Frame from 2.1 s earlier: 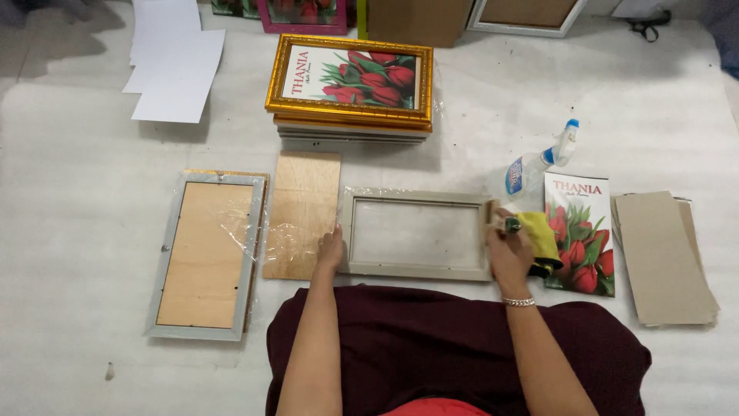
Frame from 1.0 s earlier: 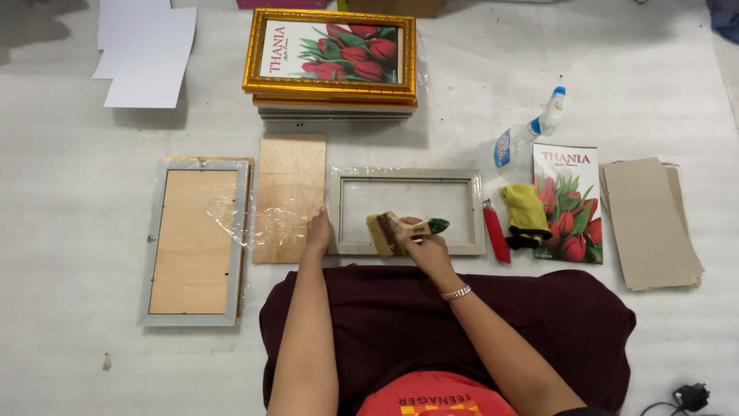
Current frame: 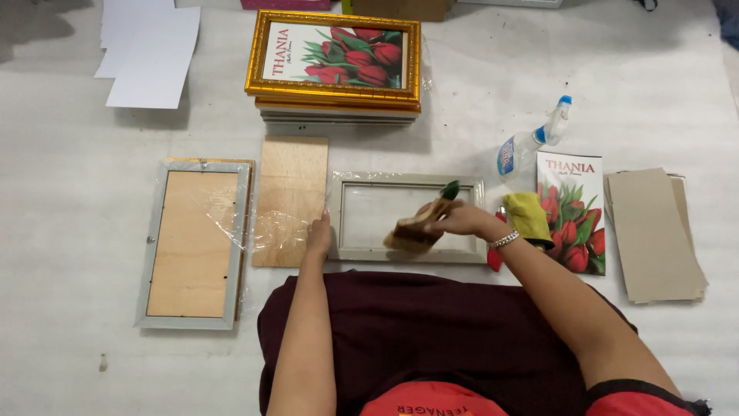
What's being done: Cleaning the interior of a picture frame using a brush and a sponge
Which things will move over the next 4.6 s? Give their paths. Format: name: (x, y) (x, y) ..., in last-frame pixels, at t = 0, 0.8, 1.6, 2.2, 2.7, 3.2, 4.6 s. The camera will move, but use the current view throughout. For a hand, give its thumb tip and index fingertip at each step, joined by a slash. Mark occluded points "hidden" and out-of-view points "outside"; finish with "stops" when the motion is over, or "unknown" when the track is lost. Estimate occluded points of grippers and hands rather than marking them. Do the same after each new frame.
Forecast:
wooden paintbrush with green handle tip: (419, 226) (397, 160) (361, 226) (403, 223) (440, 232) (467, 205) (458, 141)
right hand: (421, 228)/(422, 217) (400, 168)/(398, 155) (358, 227)/(373, 226) (411, 223)/(414, 214) (441, 237)/(444, 228) (466, 209)/(474, 201) (515, 141)/(558, 141)

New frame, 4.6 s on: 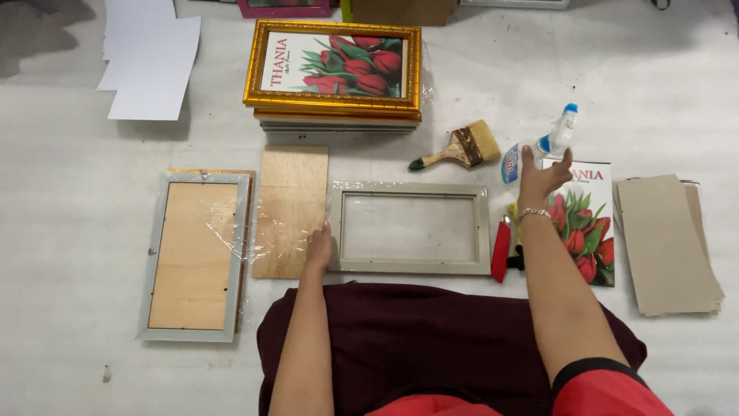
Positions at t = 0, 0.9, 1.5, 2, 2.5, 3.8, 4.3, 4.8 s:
clear spray bottle with blue nozzle: (535, 149) (514, 247) (509, 248) (529, 155) (537, 156) stops
yellow sponge cloth with black strap: (515, 228) (515, 228) (515, 228) (515, 228) (515, 228) (462, 210) (458, 243) (433, 255)
left hand: (326, 220)/(323, 234) (328, 222)/(325, 235) (329, 221)/(325, 233) (329, 221)/(325, 233) (329, 221)/(325, 233) (333, 223)/(326, 235) (334, 224)/(327, 235) (337, 239)/(330, 236)
right hand: (522, 148)/(566, 148) (453, 232)/(471, 234) (444, 235)/(462, 234) (538, 143)/(562, 137) (538, 146)/(565, 141) (462, 214)/(461, 201) (466, 239)/(462, 232) (439, 254)/(434, 245)

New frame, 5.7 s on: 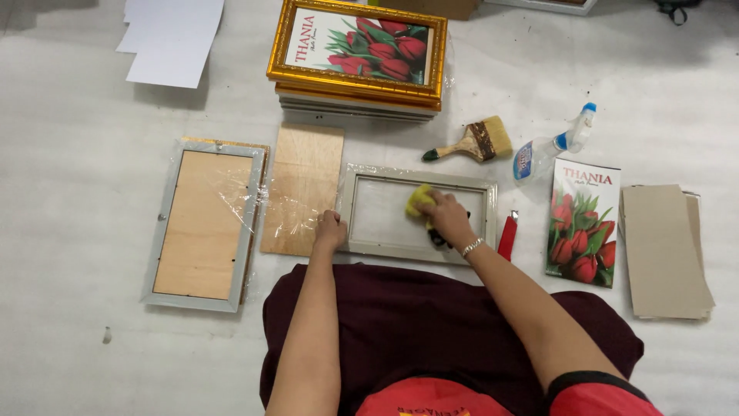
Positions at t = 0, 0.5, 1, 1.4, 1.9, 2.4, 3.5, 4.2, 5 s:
yellow sponge cloth with black strap: (421, 202) (392, 233) (373, 229) (376, 188) (368, 191) (363, 215) (365, 228) (367, 194) (373, 202)
right hand: (425, 212)/(419, 209) (400, 243)/(392, 238) (376, 240)/(371, 237) (379, 197)/(370, 195) (372, 199)/(361, 197) (367, 223)/(358, 223) (366, 242)/(358, 237) (366, 205)/(359, 200) (369, 212)/(365, 210)

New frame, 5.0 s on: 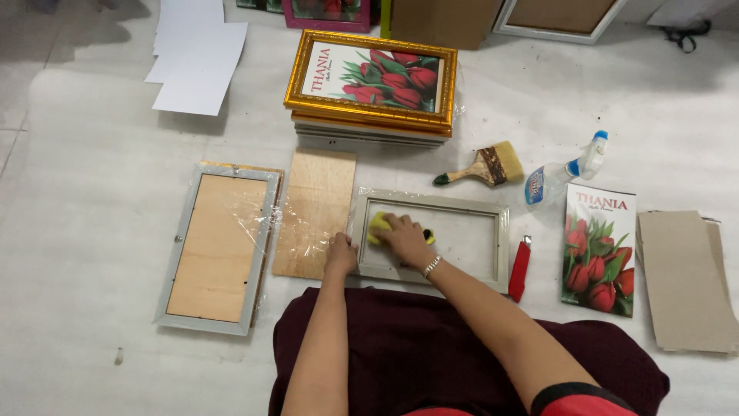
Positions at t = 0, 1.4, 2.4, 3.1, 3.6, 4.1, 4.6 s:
yellow sponge cloth with black strap: (383, 228) (412, 226) (439, 265) (455, 265) (463, 227) (472, 232) (474, 272)
right hand: (380, 237)/(376, 235) (416, 237)/(404, 230) (447, 268)/(437, 266) (460, 269)/(456, 262) (470, 226)/(465, 219) (479, 233)/(476, 226) (484, 274)/(480, 265)

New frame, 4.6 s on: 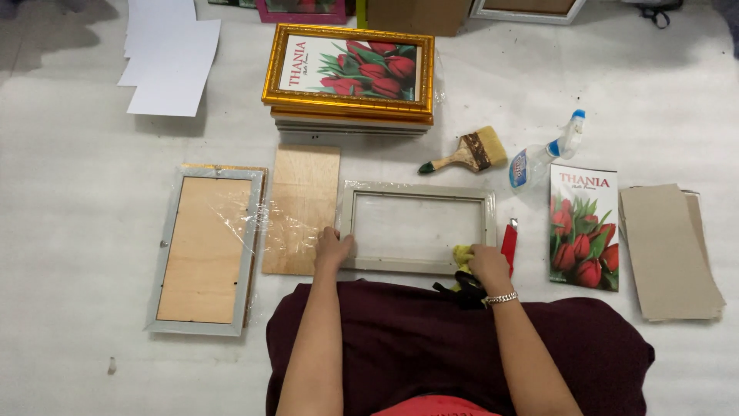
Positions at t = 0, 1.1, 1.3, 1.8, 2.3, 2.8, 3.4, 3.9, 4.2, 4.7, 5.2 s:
yellow sponge cloth with black strap: (464, 259) (461, 230) (459, 208) (464, 261) (455, 210) (438, 223) (412, 234) (385, 244) (394, 200) (370, 226) (366, 229)
right hand: (474, 260)/(470, 252) (468, 234)/(467, 226) (468, 206)/(468, 199) (473, 259)/(469, 253) (455, 213)/(452, 204) (441, 235)/(433, 226) (421, 246)/(410, 240) (389, 258)/(383, 252) (399, 210)/(391, 205) (378, 240)/(370, 234) (373, 244)/(360, 233)

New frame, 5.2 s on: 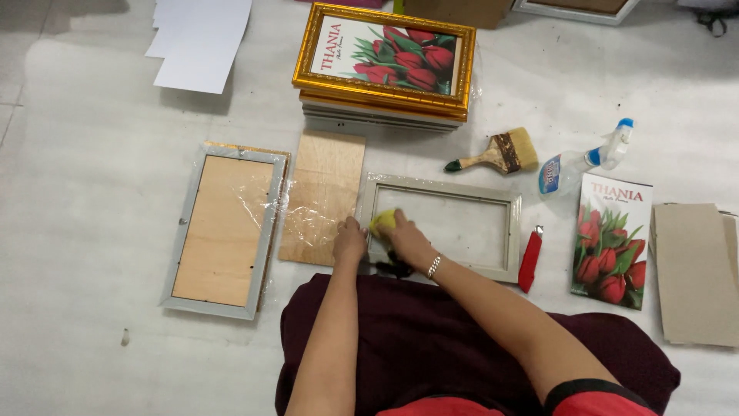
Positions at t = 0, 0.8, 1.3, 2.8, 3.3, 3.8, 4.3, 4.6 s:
yellow sponge cloth with black strap: (385, 224) (400, 193) (500, 211) (457, 211) (411, 219) (479, 232) (384, 223) (455, 239)
right hand: (390, 240)/(378, 227) (398, 204)/(392, 190) (496, 221)/(498, 207) (452, 222)/(455, 203) (409, 229)/(404, 218) (480, 232)/(475, 226) (388, 224)/(378, 223) (459, 241)/(447, 236)

